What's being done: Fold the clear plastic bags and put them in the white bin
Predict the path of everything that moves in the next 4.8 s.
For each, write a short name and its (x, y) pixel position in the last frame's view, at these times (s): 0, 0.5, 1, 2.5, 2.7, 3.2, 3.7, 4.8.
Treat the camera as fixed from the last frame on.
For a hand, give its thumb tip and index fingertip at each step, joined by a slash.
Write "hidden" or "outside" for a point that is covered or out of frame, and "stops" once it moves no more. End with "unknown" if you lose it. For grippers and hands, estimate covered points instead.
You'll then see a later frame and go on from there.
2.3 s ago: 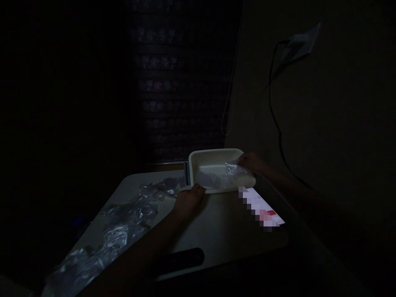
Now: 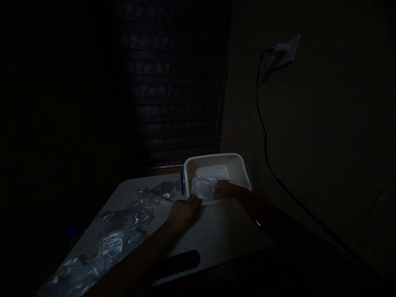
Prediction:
white plastic bin: (217, 177) (213, 174) (209, 173) (212, 175) stops
clear plastic bag: hidden hidden hidden (169, 193) (168, 192) (169, 192) (188, 200) (197, 201)
left hand: (198, 208)/(199, 204) (195, 201)/(197, 199) (194, 184)/(196, 180) (157, 208)/(159, 205) (158, 207)/(160, 206) (158, 208)/(167, 196) (180, 205)/(180, 208) (180, 199)/(180, 202)

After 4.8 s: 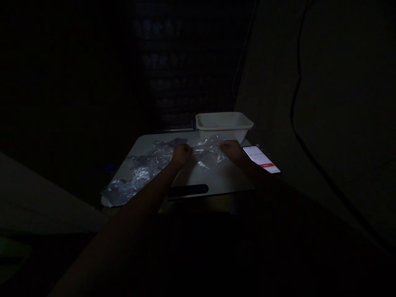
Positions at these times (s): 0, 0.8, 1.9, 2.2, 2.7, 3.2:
clear plastic bag: (207, 152) (205, 152) (209, 163) (208, 164) (212, 156) (210, 158)
left hand: (192, 149)/(192, 151) (195, 148)/(198, 149) (199, 157)/(204, 155) (198, 154)/(200, 156) (203, 160)/(202, 147) (201, 152)/(201, 157)
right hand: (219, 145)/(218, 149) (215, 146)/(211, 148) (211, 150)/(210, 153) (208, 156)/(205, 146) (222, 144)/(222, 151) (217, 146)/(219, 154)

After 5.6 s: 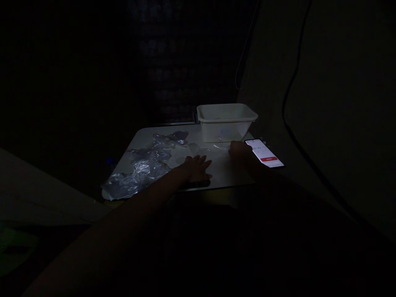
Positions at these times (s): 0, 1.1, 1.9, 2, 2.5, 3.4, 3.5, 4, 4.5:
clear plastic bag: (212, 156) (204, 155) (205, 156) (204, 155) (206, 156) (203, 157) stops
right hand: (233, 150)/(231, 149) (210, 150)/(207, 150) (208, 145)/(205, 140) (211, 142)/(207, 137) (218, 146)/(211, 144) (217, 149)/(213, 148) (211, 152)/(207, 150) (218, 156)/(211, 151) (206, 163)/(198, 163)

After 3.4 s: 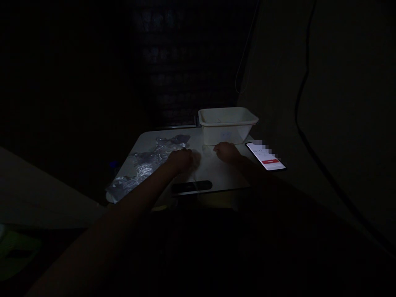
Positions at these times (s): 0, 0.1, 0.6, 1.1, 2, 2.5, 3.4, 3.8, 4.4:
left hand: (194, 160)/(191, 157) (187, 161)/(183, 162) (187, 165)/(181, 165) (189, 154)/(184, 149) (202, 168)/(201, 157) (207, 175)/(203, 162) (200, 166)/(196, 156) (196, 164)/(196, 155) (211, 175)/(211, 166)
right hand: (219, 152)/(215, 151) (213, 155)/(209, 153) (220, 159)/(213, 154) (208, 166)/(200, 166) (214, 153)/(214, 149) (206, 168)/(202, 160) (215, 160)/(213, 153) (241, 154)/(240, 155) (231, 146)/(230, 143)

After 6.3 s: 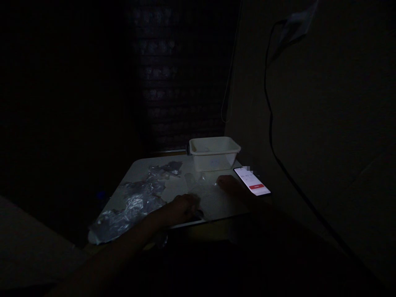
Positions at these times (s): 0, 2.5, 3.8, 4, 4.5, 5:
left hand: (195, 213)/(198, 214) (190, 205)/(191, 197) (200, 203)/(191, 191) (198, 197)/(191, 185) (198, 199)/(189, 188) (191, 190)/(185, 181)

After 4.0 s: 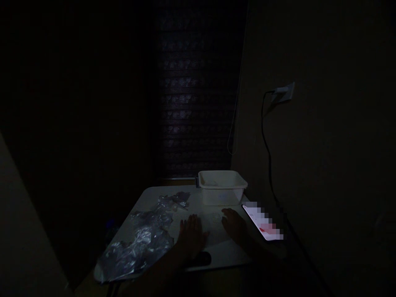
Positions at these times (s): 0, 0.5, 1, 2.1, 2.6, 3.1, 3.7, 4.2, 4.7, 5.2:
left hand: (207, 234)/(200, 220) (207, 237)/(198, 223) (200, 226)/(194, 215) (216, 249)/(213, 247) (219, 240)/(215, 245) (197, 206)/(199, 212) (197, 219)/(195, 223) (197, 218)/(197, 218) (194, 219)/(197, 222) (204, 236)/(203, 223)
right hand: (224, 220)/(220, 212) (210, 233)/(205, 220) (221, 225)/(216, 216) unknown

